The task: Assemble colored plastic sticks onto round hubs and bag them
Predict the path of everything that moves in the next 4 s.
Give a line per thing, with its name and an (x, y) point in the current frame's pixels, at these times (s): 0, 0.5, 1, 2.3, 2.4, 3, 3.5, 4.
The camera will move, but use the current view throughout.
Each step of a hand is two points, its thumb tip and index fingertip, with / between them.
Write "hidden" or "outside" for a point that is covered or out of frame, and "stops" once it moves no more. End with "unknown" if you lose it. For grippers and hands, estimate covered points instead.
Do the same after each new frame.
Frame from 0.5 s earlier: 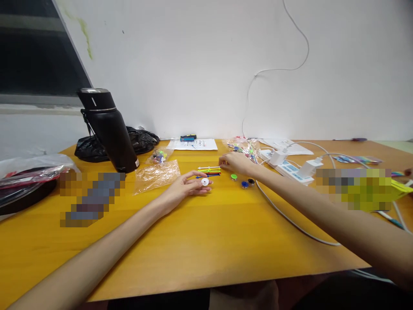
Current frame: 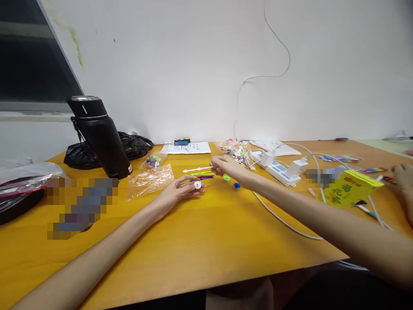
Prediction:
white plastic stick: (197, 170) (199, 177) (197, 177) (194, 181) stops
right hand: (212, 163)/(216, 169) (212, 180)/(214, 182) (211, 182)/(213, 186) (207, 194)/(210, 195) (207, 194)/(209, 195) (205, 197)/(206, 198) (204, 196)/(206, 199) (197, 207)/(197, 210)

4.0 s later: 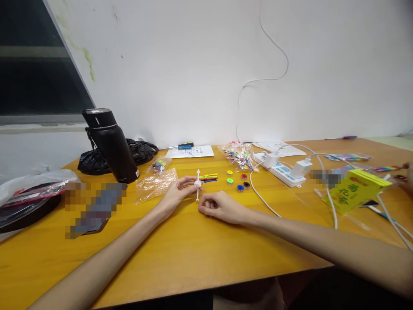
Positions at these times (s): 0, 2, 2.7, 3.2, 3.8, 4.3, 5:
white round hub: (198, 183) (127, 219) stops
white plastic stick: (198, 184) (125, 220) stops
yellow round hub: (230, 172) (230, 172) (230, 172) hidden hidden hidden (205, 172)
left hand: (201, 186)/(200, 181) (126, 215)/(122, 212) (196, 184)/(189, 190) (191, 190)/(184, 191) (190, 190)/(184, 192) (191, 191)/(185, 192) (198, 182)/(195, 180)
right hand: (201, 210)/(202, 212) (209, 214)/(201, 216) (210, 215)/(201, 216) (217, 168)/(213, 168) (219, 174)/(217, 174) (220, 174)/(219, 175) (206, 175)/(203, 171)

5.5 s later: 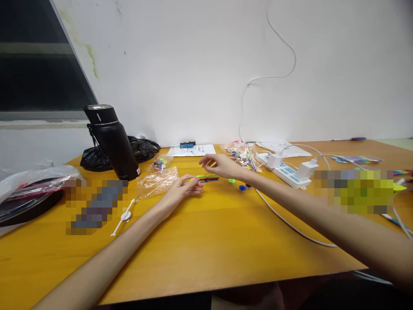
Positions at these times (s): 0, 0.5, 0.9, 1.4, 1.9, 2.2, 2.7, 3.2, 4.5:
yellow round hub: hidden hidden hidden (194, 182) (195, 180) (196, 181) (196, 182) (196, 182) (148, 206)
yellow plastic stick: hidden (207, 176) (205, 163) (201, 172) (194, 180) (196, 180) (195, 180) (196, 181) (147, 209)
left hand: (200, 179)/(199, 181) (202, 182)/(203, 181) (202, 181)/(203, 181) (196, 180)/(200, 180) (196, 180)/(202, 179) (197, 181)/(203, 179) (202, 184)/(202, 178) (203, 184)/(204, 181) (155, 208)/(152, 203)
right hand: (207, 169)/(201, 167) (218, 173)/(217, 174) (214, 169)/(214, 171) (204, 182)/(204, 186) (200, 189)/(202, 193) (201, 188)/(203, 191) (201, 192)/(202, 193) (201, 193)/(202, 194) (207, 182)/(203, 187)

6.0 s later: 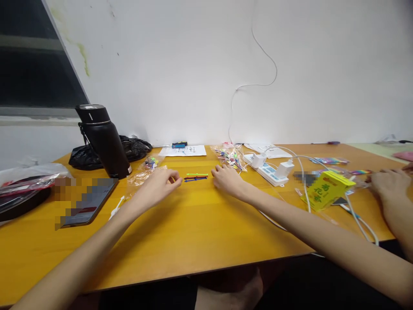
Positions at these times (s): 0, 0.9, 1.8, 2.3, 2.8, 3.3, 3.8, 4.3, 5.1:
green round hub: hidden (192, 184) (192, 184) (193, 184) (192, 183) (184, 176) (186, 178) (186, 176) (182, 175)
green plastic stick: (197, 175) (197, 175) (208, 175) (209, 174) (206, 165) (189, 169) (184, 177) (185, 177) (181, 176)
left hand: (182, 179)/(179, 187) (195, 185)/(195, 181) (196, 187)/(196, 183) (196, 187)/(196, 183) (195, 185)/(195, 183) (187, 179)/(187, 172) (191, 182)/(190, 173) (191, 180)/(190, 172) (186, 175)/(186, 171)
right hand: (216, 178)/(214, 176) (213, 179)/(208, 175) (220, 175)/(219, 177) (218, 178)/(219, 176) (216, 171)/(215, 170) (197, 177)/(200, 178) (192, 185)/(193, 184) (190, 187)/(194, 187) (190, 189)/(193, 192)

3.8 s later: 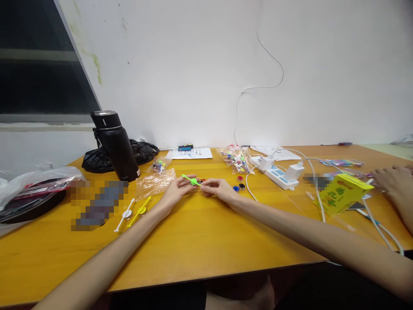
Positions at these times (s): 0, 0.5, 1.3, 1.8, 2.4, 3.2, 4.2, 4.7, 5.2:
green round hub: (194, 182) (194, 180) (190, 178) (189, 178) (193, 179) (130, 187) (128, 204) stops
green plastic stick: (192, 181) (194, 181) (190, 179) (190, 180) (193, 180) (128, 189) (131, 198) stops
left hand: (199, 185)/(197, 176) (199, 183)/(198, 175) (194, 178)/(193, 175) (195, 179)/(193, 175) (196, 180)/(195, 177) (132, 188)/(132, 184) (131, 200)/(130, 197) (165, 184)/(165, 184) (204, 188)/(207, 191)
right hand: (200, 188)/(200, 188) (198, 190)/(201, 191) (198, 192)/(200, 196) (198, 192)/(200, 196) (199, 192)/(199, 189) (199, 195)/(200, 196) (200, 195)/(200, 197) (200, 195)/(199, 196) (239, 191)/(232, 188)

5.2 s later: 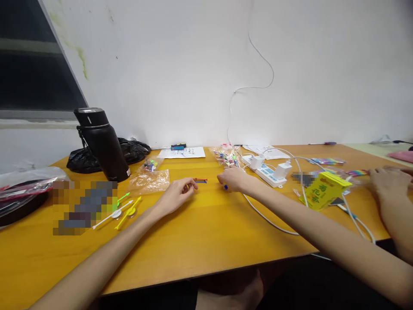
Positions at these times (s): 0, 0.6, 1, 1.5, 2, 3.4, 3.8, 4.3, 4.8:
blue round hub: (225, 187) (196, 184) (180, 174) (182, 174) (182, 175) (190, 177) (190, 177) stops
blue plastic stick: (201, 183) (201, 183) (201, 183) (193, 184) (191, 177) (182, 175) (183, 176) stops
left hand: (194, 187)/(198, 190) (197, 186)/(197, 182) (182, 176)/(182, 172) (184, 176)/(183, 172) (183, 174)/(183, 173) (193, 180)/(192, 174) (193, 180)/(193, 175) stops
right hand: (230, 190)/(223, 187) (193, 191)/(195, 183) (206, 185)/(204, 185) (202, 185)/(200, 183) (200, 182)/(200, 183) (191, 178)/(194, 180) (191, 179)/(194, 182) stops

